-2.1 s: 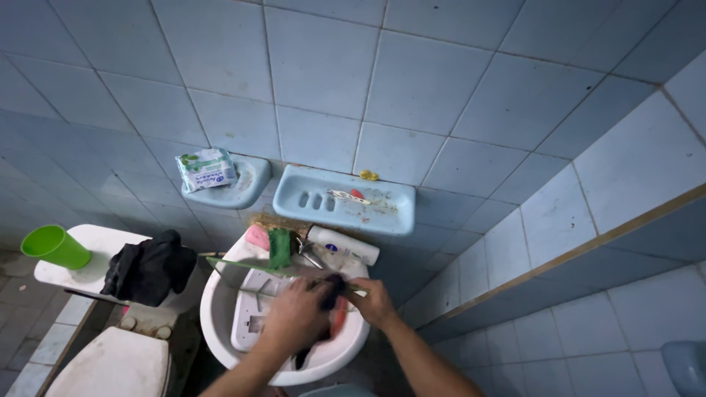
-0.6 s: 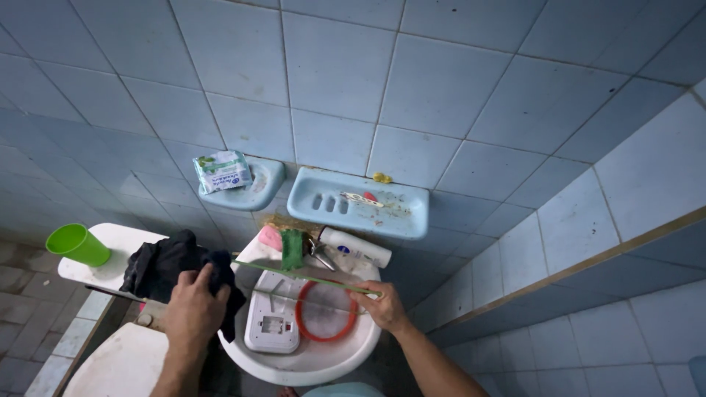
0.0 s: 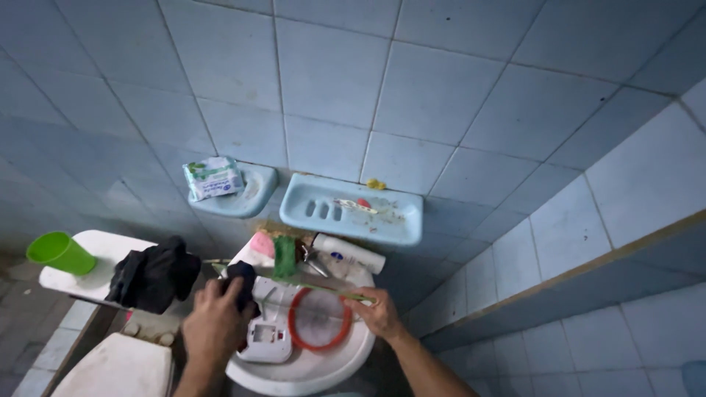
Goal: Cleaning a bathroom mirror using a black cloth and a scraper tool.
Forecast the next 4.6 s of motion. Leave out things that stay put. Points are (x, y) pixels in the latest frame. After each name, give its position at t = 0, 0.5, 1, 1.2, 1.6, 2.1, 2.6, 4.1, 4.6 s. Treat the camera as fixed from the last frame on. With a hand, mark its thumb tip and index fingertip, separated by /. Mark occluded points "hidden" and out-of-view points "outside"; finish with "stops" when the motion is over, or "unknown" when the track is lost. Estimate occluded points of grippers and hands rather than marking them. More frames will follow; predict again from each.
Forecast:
green-edged mirror with black stand: (290, 286) (289, 289) (298, 291) (299, 290) (300, 290) (302, 301) (288, 293) (291, 286) (288, 275)
black wiping cloth: (243, 287) (242, 288) (219, 293) (216, 293) (208, 296) (194, 305) (173, 252) (241, 252) (310, 275)
left hand: (249, 303)/(236, 279) (256, 299)/(240, 271) (213, 286)/(203, 268) (214, 288)/(206, 266) (210, 291)/(212, 270) (216, 292)/(216, 274) (262, 291)/(270, 269) (247, 242)/(229, 228) (310, 308)/(309, 279)
right hand: (349, 304)/(346, 298) (348, 303)/(345, 298) (349, 302)/(348, 298) (351, 302)/(348, 296) (361, 299)/(359, 294) (370, 302)/(366, 294) (339, 316)/(329, 301) (327, 293)/(328, 286) (327, 291)/(325, 282)

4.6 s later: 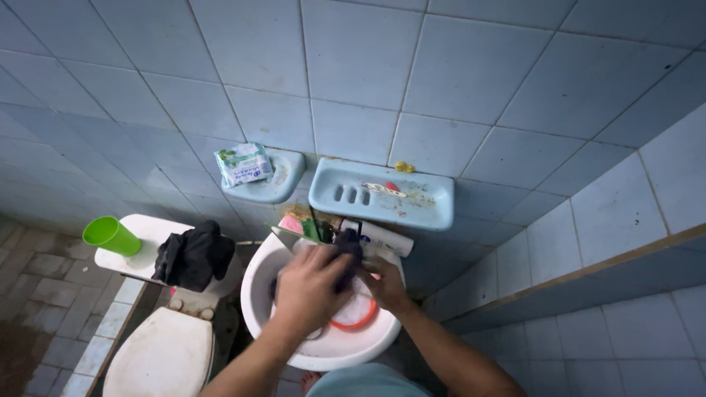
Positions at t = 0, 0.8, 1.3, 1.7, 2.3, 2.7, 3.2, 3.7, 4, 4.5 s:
black wiping cloth: (346, 256) (285, 249) (314, 262) (336, 267) (344, 268) (277, 258) (302, 263) (326, 268) (298, 258) (377, 279)
left hand: (347, 288)/(346, 260) (296, 267)/(294, 245) (324, 274)/(327, 252) (339, 289)/(338, 264) (347, 288)/(344, 265) (283, 254)/(274, 237) (302, 262)/(298, 247) (333, 280)/(327, 257) (304, 262)/(299, 241) (380, 301)/(379, 276)
right hand: (360, 272)/(358, 263) (368, 280)/(367, 274) (366, 277)/(368, 271) (364, 278)/(365, 270) (365, 276)/(363, 267) (364, 277)/(364, 273) (367, 275)/(368, 269) (366, 276)/(368, 269) (367, 277)/(367, 272) (369, 285)/(371, 272)

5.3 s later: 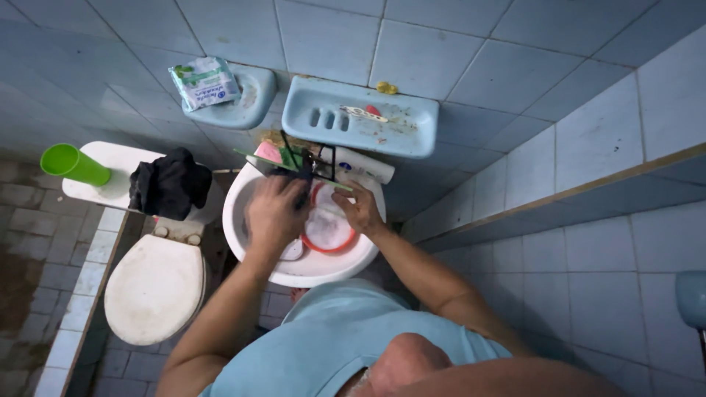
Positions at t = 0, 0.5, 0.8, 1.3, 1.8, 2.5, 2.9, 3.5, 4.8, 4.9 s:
green-edged mirror with black stand: (296, 181) (289, 186) (290, 182) (288, 188) (281, 187) (280, 185) (284, 190) stops
black wiping cloth: (301, 185) (238, 189) (289, 194) (241, 185) (319, 208) (301, 203) (234, 195) (298, 207) (248, 193) (265, 194)
left hand: (310, 207)/(303, 183) (238, 179)/(226, 164) (291, 199)/(281, 178) (247, 186)/(235, 168) (319, 222)/(318, 198) (302, 213)/(299, 191) (234, 188)/(223, 167) (298, 217)/(295, 195) (253, 191)/(242, 171) (269, 200)/(260, 178)
right hand: (336, 197)/(336, 185) (328, 201)/(329, 198) (328, 200)/(329, 191) (327, 202)/(326, 196) (332, 204)/(329, 193) (322, 200)/(322, 191) stops

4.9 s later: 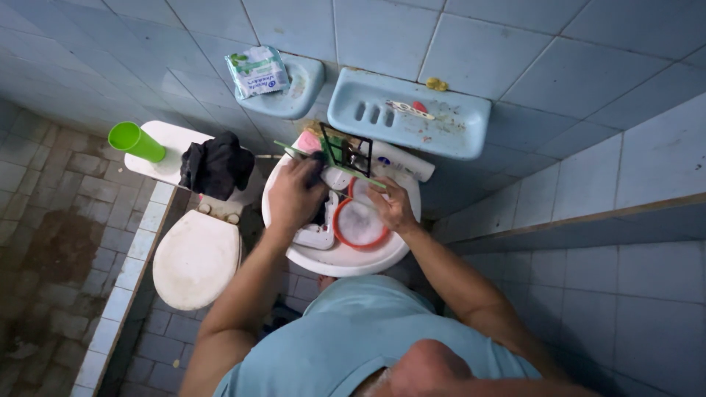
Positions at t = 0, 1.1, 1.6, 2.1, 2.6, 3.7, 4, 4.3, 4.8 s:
green-edged mirror with black stand: (333, 176) (337, 174) (350, 195) (343, 195) (347, 201) (346, 191) (341, 185) (321, 179) (337, 179)
black wiping cloth: (317, 179) (281, 194) (287, 205) (261, 209) (304, 181) (322, 163) (330, 196) (330, 186) (312, 174)
left hand: (319, 184)/(313, 162) (279, 170)/(266, 156) (297, 191)/(299, 178) (288, 197)/(281, 183) (304, 183)/(291, 183) (322, 176)/(320, 163) (338, 191)/(333, 173) (331, 208)/(338, 186) (317, 177)/(319, 159)
right hand: (368, 192)/(368, 184) (373, 189)/(374, 184) (394, 199)/(393, 194) (396, 207)/(397, 199) (405, 238)/(395, 204) (385, 208)/(384, 200) (380, 204)/(379, 197) (363, 205)/(363, 196) (376, 198)/(374, 190)

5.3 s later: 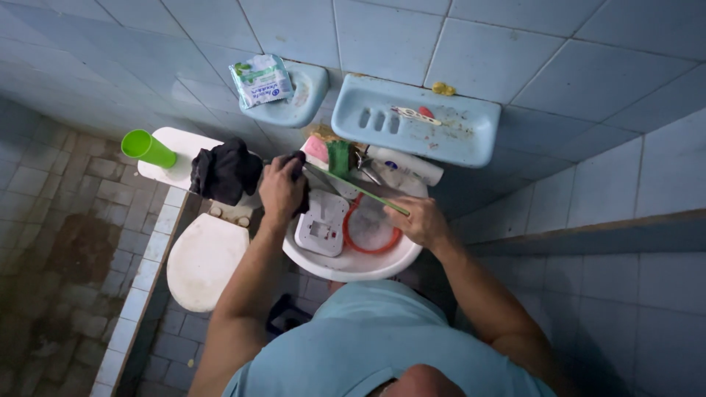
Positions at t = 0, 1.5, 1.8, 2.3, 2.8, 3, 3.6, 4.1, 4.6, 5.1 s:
black wiping cloth: (299, 180) (301, 193) (366, 206) (329, 201) (304, 195) (310, 195) (307, 195) (368, 204) (304, 189) (327, 205)
left hand: (304, 179)/(302, 157) (303, 175)/(300, 163) (363, 218)/(366, 193) (333, 196)/(330, 177) (306, 174)/(301, 161) (312, 176)/(305, 162) (309, 177)/(302, 163) (368, 220)/(368, 195) (308, 174)/(303, 159) (331, 197)/(330, 177)

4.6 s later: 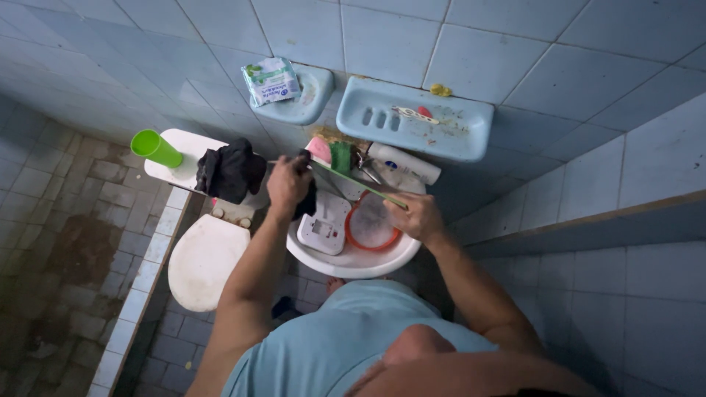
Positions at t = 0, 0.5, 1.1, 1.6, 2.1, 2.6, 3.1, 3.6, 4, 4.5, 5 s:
green-edged mirror with black stand: (351, 190) (349, 188) (351, 194) (356, 200) (355, 194) (349, 190) (353, 189) (360, 177) (359, 174) (352, 168) (349, 173)
black wiping cloth: (306, 187) (328, 203) (295, 203) (292, 211) (275, 197) (298, 178) (316, 154) (335, 155) (338, 162) (327, 158) (350, 184)
left hand: (310, 174)/(305, 158) (332, 195)/(331, 176) (290, 173)/(286, 171) (290, 180)/(291, 177) (281, 178)/(277, 168) (306, 184)/(312, 168) (324, 189)/(333, 168) (353, 201)/(356, 182) (351, 198)/(356, 176) (342, 180)/(343, 165) (352, 198)/(357, 180)
right hand: (387, 205)/(385, 195) (384, 203)/(382, 192) (406, 201)/(405, 195) (420, 195)/(417, 193) (415, 204)/(411, 198) (394, 213)/(385, 190) (376, 207)/(377, 194) (381, 199)/(380, 192) stops

